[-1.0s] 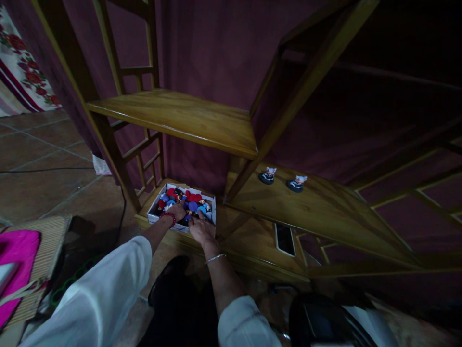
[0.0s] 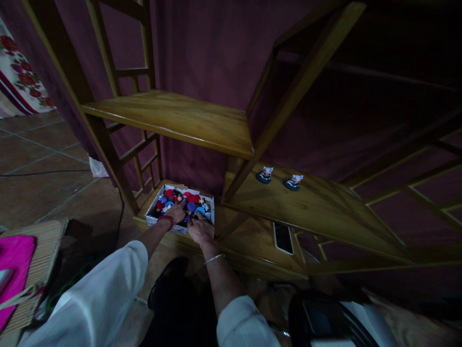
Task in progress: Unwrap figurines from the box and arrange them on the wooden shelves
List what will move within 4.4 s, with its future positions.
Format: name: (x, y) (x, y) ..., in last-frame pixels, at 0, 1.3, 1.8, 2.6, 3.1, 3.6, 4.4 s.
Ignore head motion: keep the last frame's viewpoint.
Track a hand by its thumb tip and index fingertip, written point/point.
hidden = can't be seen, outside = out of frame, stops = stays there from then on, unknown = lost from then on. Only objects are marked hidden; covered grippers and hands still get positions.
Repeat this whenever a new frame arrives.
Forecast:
right hand: (190, 220)/(189, 225) (190, 220)/(189, 223) (191, 220)/(189, 225) (191, 220)/(190, 224) (191, 221)/(191, 222) (192, 220)/(194, 222) (195, 219)/(197, 215)

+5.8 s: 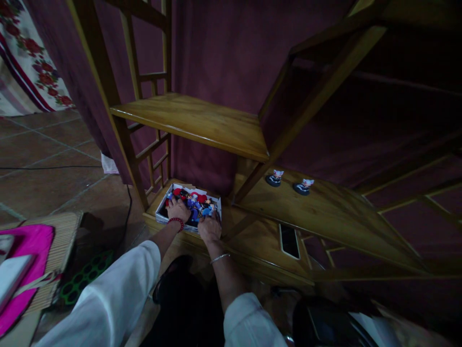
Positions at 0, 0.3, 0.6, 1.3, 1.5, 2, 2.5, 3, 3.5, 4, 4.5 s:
left hand: (189, 209)/(180, 202) (189, 209)/(181, 202) (191, 209)/(184, 201) (192, 211)/(189, 209) (190, 211)/(189, 211) (192, 209)/(191, 211) (193, 211)/(193, 212) (193, 211)/(193, 212) (194, 211)/(194, 212) (195, 214)/(197, 212) (194, 213)/(196, 204)

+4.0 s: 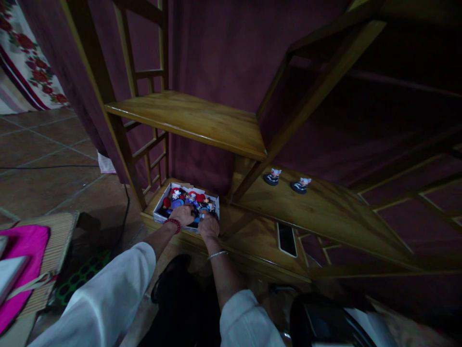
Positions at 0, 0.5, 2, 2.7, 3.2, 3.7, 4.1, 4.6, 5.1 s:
left hand: (193, 213)/(195, 211) (193, 212)/(194, 203) (190, 211)/(192, 201) (188, 211)/(189, 201) (188, 211)/(189, 203) (188, 212)/(191, 203) (189, 212)/(190, 198) stops

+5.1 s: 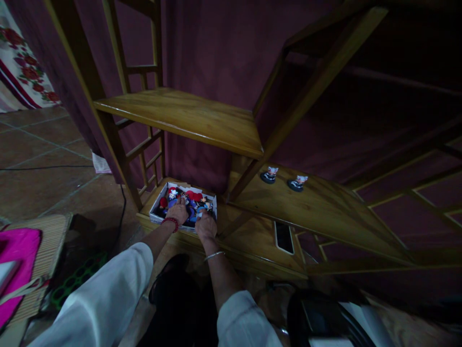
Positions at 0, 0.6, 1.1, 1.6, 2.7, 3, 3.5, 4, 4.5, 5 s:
left hand: (186, 210)/(184, 198) (185, 209)/(185, 200) (187, 212)/(191, 208) (189, 212)/(190, 212) unknown

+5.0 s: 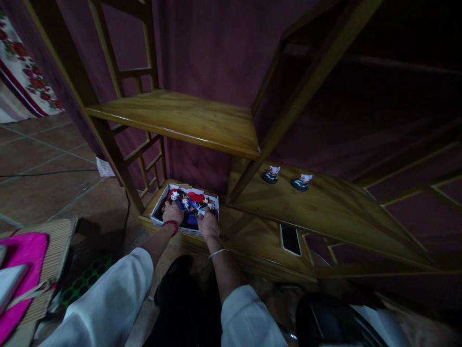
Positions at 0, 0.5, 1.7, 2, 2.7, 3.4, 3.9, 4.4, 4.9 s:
left hand: (178, 210)/(176, 205) (180, 211)/(180, 203) (184, 209)/(184, 201) (183, 210)/(181, 200) (183, 208)/(184, 203) (184, 211)/(185, 205) (186, 209)/(186, 203) (187, 212)/(187, 204) (187, 209)/(186, 207)

